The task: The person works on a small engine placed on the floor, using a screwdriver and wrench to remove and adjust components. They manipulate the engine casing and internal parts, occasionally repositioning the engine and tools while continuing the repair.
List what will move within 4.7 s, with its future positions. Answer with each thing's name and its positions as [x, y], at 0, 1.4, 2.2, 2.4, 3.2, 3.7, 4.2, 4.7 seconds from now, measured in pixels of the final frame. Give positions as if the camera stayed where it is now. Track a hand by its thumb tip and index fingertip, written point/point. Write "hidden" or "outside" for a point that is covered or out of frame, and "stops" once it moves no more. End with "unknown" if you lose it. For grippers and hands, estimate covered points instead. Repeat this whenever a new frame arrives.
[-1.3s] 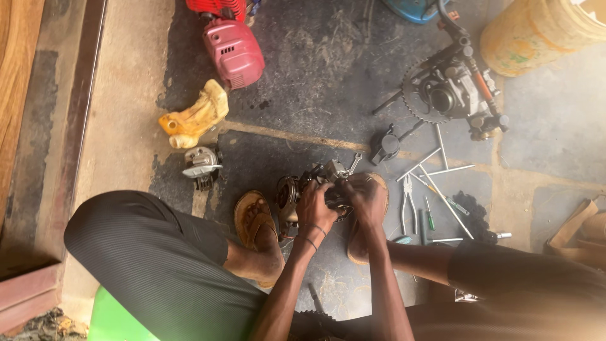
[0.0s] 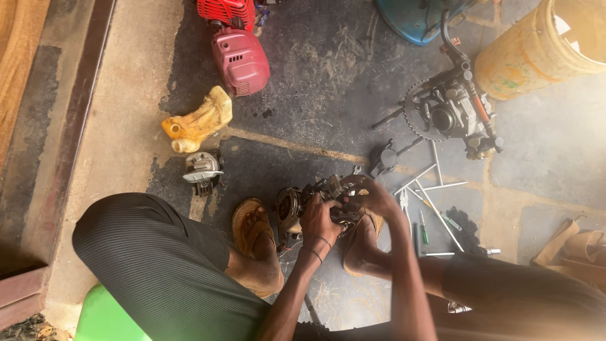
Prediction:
right hand: [347, 200]/[342, 181] [346, 203]/[329, 177] [345, 201]/[332, 177] [344, 201]/[332, 180] [340, 184]/[331, 173] [342, 195]/[335, 173] [347, 198]/[336, 171] [342, 196]/[326, 171]

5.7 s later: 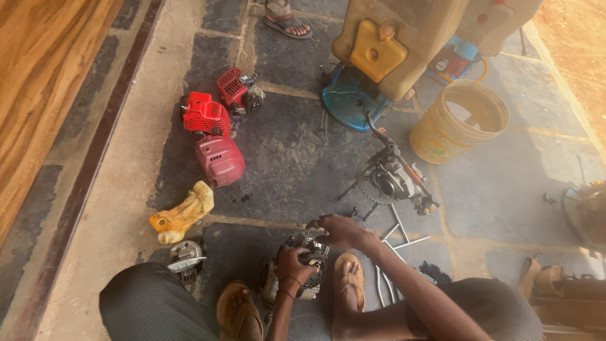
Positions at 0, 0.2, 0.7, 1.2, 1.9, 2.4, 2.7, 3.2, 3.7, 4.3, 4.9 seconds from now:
small black and silver engine: [296, 269] [297, 271] [295, 286] [297, 279] [299, 264] [290, 264] [290, 259] [281, 262] stops
left hand: [317, 271]/[309, 254] [317, 260]/[306, 243] [315, 273]/[310, 255] [308, 255]/[299, 243] [300, 241]/[290, 226] [299, 251]/[285, 228] [300, 251]/[282, 224] [197, 229]/[199, 222] [138, 250]/[140, 246] [229, 250]/[226, 248] [260, 258]/[254, 256]
right hand: [317, 241]/[308, 228] [330, 263]/[316, 245] [318, 266]/[310, 249] [315, 251]/[308, 238] [312, 253]/[298, 228] [329, 213]/[316, 196] [330, 213]/[316, 194] [318, 229]/[307, 219] [315, 249]/[297, 219] [333, 250]/[315, 219] [370, 250]/[356, 209]

